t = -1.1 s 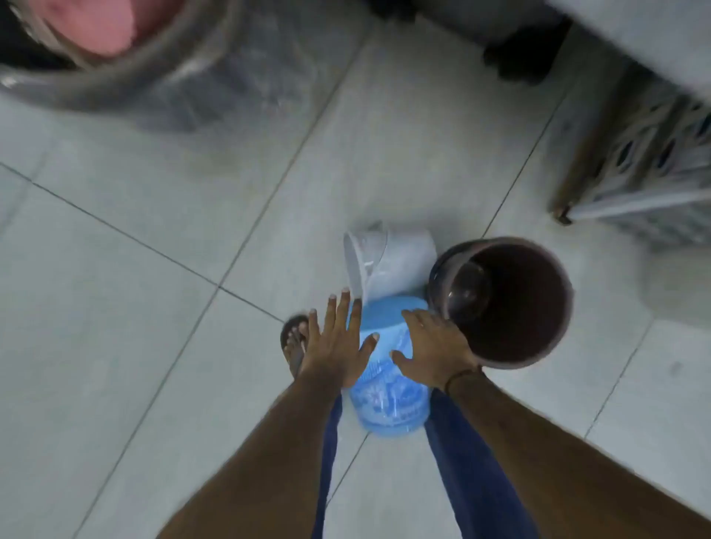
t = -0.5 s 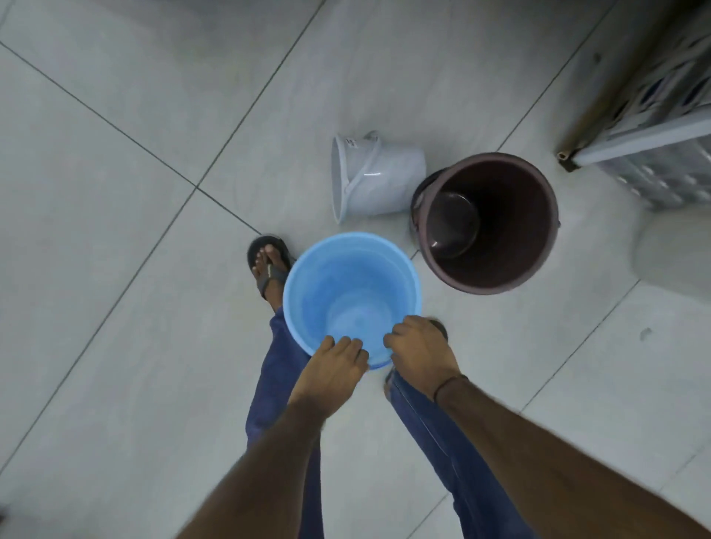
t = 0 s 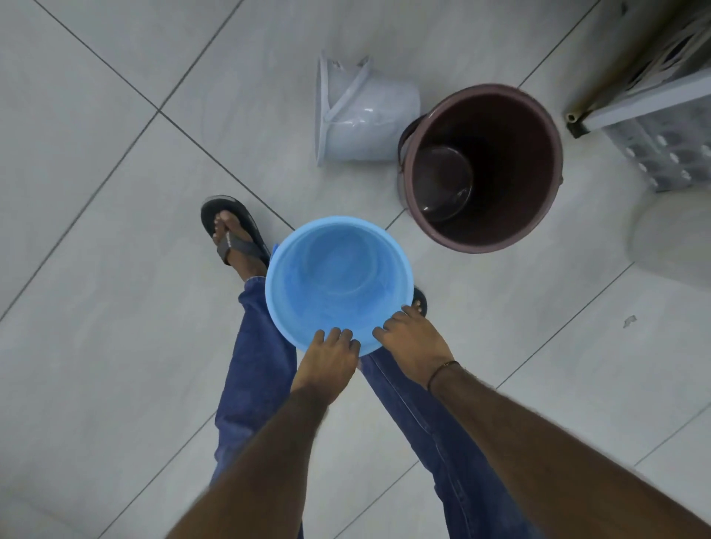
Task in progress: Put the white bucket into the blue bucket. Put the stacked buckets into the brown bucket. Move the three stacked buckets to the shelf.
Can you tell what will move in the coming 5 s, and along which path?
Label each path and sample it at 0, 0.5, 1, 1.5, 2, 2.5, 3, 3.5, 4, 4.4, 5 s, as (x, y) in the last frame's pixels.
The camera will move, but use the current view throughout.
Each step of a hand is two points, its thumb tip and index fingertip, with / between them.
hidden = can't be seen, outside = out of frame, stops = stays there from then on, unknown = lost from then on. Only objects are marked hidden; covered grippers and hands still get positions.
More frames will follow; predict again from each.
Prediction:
small white bucket: (367, 114) (367, 114) (327, 95) (317, 111) (311, 83) (354, 250) (344, 285) (341, 286) (453, 280) (527, 180) (462, 198)
blue bucket: (339, 286) (348, 302) (348, 302) (348, 302) (348, 302) (348, 302) (348, 302) (343, 294) (456, 288) (524, 192) (459, 208)
left hand: (346, 361)/(341, 353) (314, 159)/(296, 153) (304, 103)/(307, 106) (264, 159)/(274, 143) (242, 141)/(262, 113) (264, 406)/(294, 355) (307, 349)/(311, 322) (279, 270)/(275, 264) (379, 222)/(367, 230) (510, 106)/(491, 97) (431, 161)/(400, 160)
right hand: (408, 347)/(394, 342) (346, 120)/(320, 83) (337, 58)/(330, 71) (324, 158)/(311, 136) (338, 120)/(325, 127) (429, 427)/(415, 416) (374, 348)/(370, 333) (395, 307)/(406, 302) outside outside/(703, 184) (543, 192)/(550, 194)

